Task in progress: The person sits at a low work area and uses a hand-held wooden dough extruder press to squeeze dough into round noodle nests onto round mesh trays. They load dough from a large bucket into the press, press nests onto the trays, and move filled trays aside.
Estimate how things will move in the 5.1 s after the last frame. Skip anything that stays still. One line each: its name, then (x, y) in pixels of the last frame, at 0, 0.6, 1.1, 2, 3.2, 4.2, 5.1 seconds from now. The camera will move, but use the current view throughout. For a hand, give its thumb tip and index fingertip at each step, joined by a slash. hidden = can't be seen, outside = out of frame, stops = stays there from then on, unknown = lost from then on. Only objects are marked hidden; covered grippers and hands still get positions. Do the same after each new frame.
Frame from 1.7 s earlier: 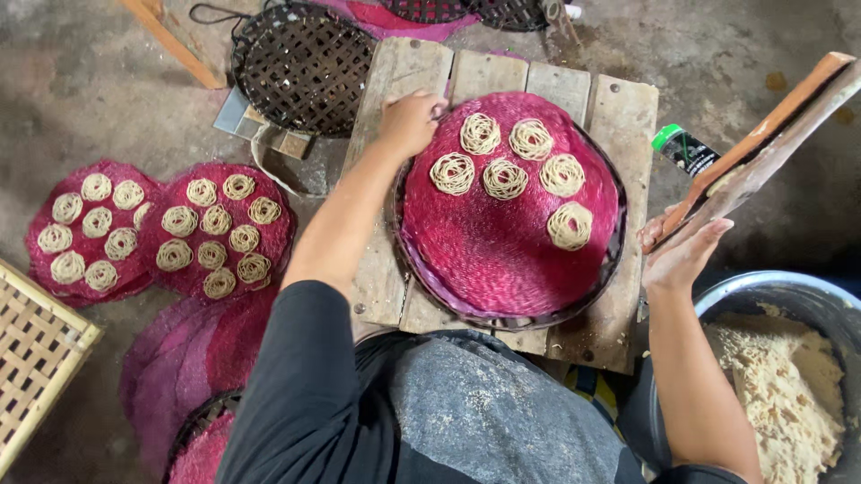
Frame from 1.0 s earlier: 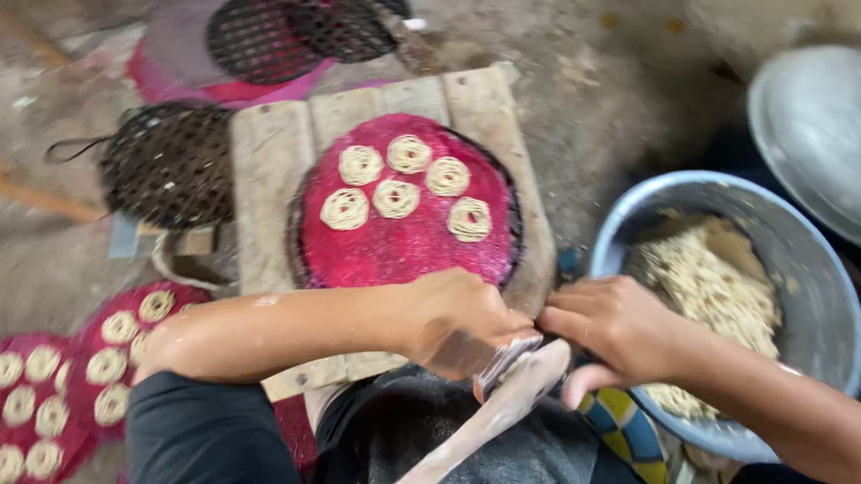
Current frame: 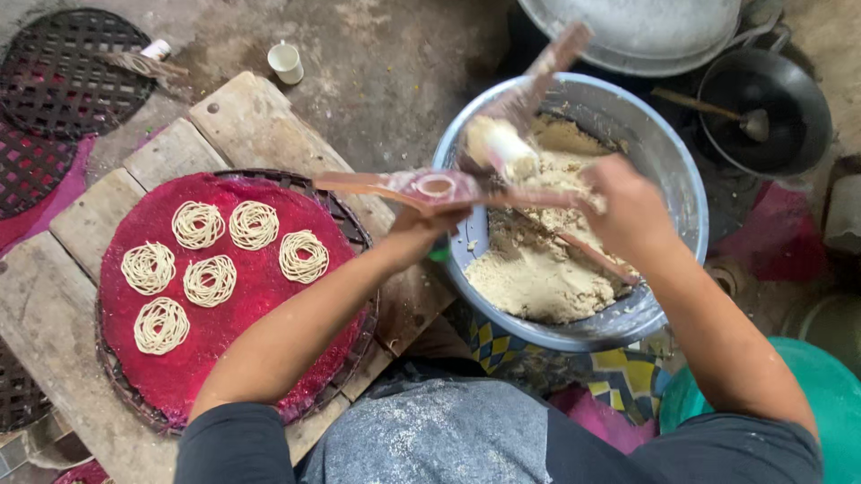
wooden dough press with barrel: (433, 188) (469, 199) (466, 186) (444, 188) (447, 191) (455, 141) (378, 221)
wooden press handle with white plunger: (509, 118) (518, 138) (517, 127) (511, 143) (522, 141) (510, 72) (426, 111)
wooden dough spatula: (595, 257) (535, 253) (521, 295) (582, 211) (573, 237) (507, 205) hidden
left hand: (462, 220)/(462, 214) (502, 204)/(493, 172) (494, 193)/(488, 170) (464, 218)/(466, 191) (479, 211)/(477, 157) (479, 143)/(452, 79) (398, 251)/(414, 233)
right hand: (572, 209)/(582, 186) (546, 265)/(556, 266) (538, 296)/(525, 286) (607, 213)/(599, 197) (505, 216)/(491, 188) (520, 228)/(511, 189) (484, 163)/(475, 57)

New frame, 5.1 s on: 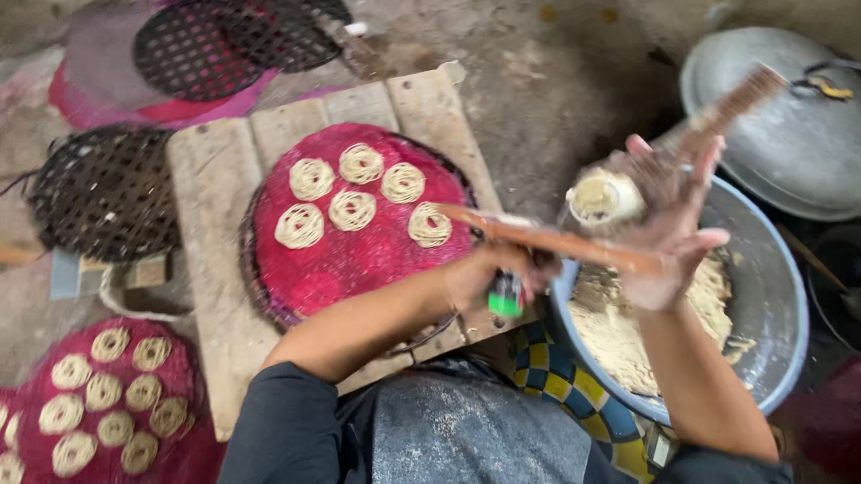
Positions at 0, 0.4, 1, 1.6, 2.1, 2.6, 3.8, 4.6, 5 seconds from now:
wooden dough press with barrel: (525, 242) (372, 266) (295, 242) (294, 231) (284, 223) (305, 213) (351, 218) (365, 201) (386, 204)
wooden press handle with white plunger: (646, 172) (434, 229) (340, 211) (314, 198) (309, 197) (330, 186) (375, 197) (389, 180) (411, 186)
left hand: (532, 274)/(549, 266) (397, 280)/(394, 252) (336, 281)/(334, 221) (157, 199)/(176, 191) (152, 189)/(178, 184) (177, 174)/(221, 161) (239, 177)/(275, 177) (263, 159)/(293, 161) (340, 193)/(375, 199)
right hand: (691, 231)/(704, 149) (439, 259)/(438, 185) (391, 224)/(349, 251) (360, 204)/(391, 232) (346, 204)/(396, 237) (371, 193)/(394, 220) (415, 206)/(450, 243) (425, 189)/(454, 218) (439, 195)/(443, 213)

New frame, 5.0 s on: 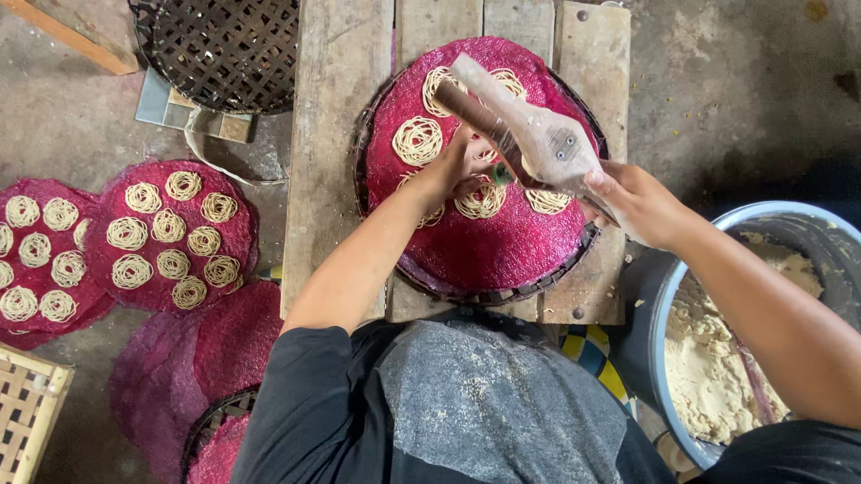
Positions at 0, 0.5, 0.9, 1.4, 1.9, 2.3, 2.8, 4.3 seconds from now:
wooden dough press with barrel: (518, 157) (528, 191) (545, 211) (545, 208) (558, 209) (585, 195) (652, 193) (442, 130)
wooden press handle with white plunger: (556, 148) (568, 181) (577, 208) (574, 205) (594, 204) (620, 197) (688, 201) (467, 113)
round woven tray with pink mesh: (480, 168) (480, 168) (480, 168) (480, 168) (480, 168) (480, 168) (480, 170) (476, 119)
left hand: (464, 124)/(490, 140) (438, 100)/(494, 101) (458, 110)/(490, 143) (459, 105)/(489, 139) (501, 121)/(550, 150) (533, 195)/(536, 170) (428, 300)/(429, 283) (348, 48)/(363, 75)
right hand: (589, 171)/(573, 189) (607, 210)/(582, 244) (613, 237)/(603, 254) (608, 234)/(601, 245) (631, 233)/(621, 253) (651, 233)/(630, 225) (690, 259)/(628, 245) (499, 121)/(521, 148)

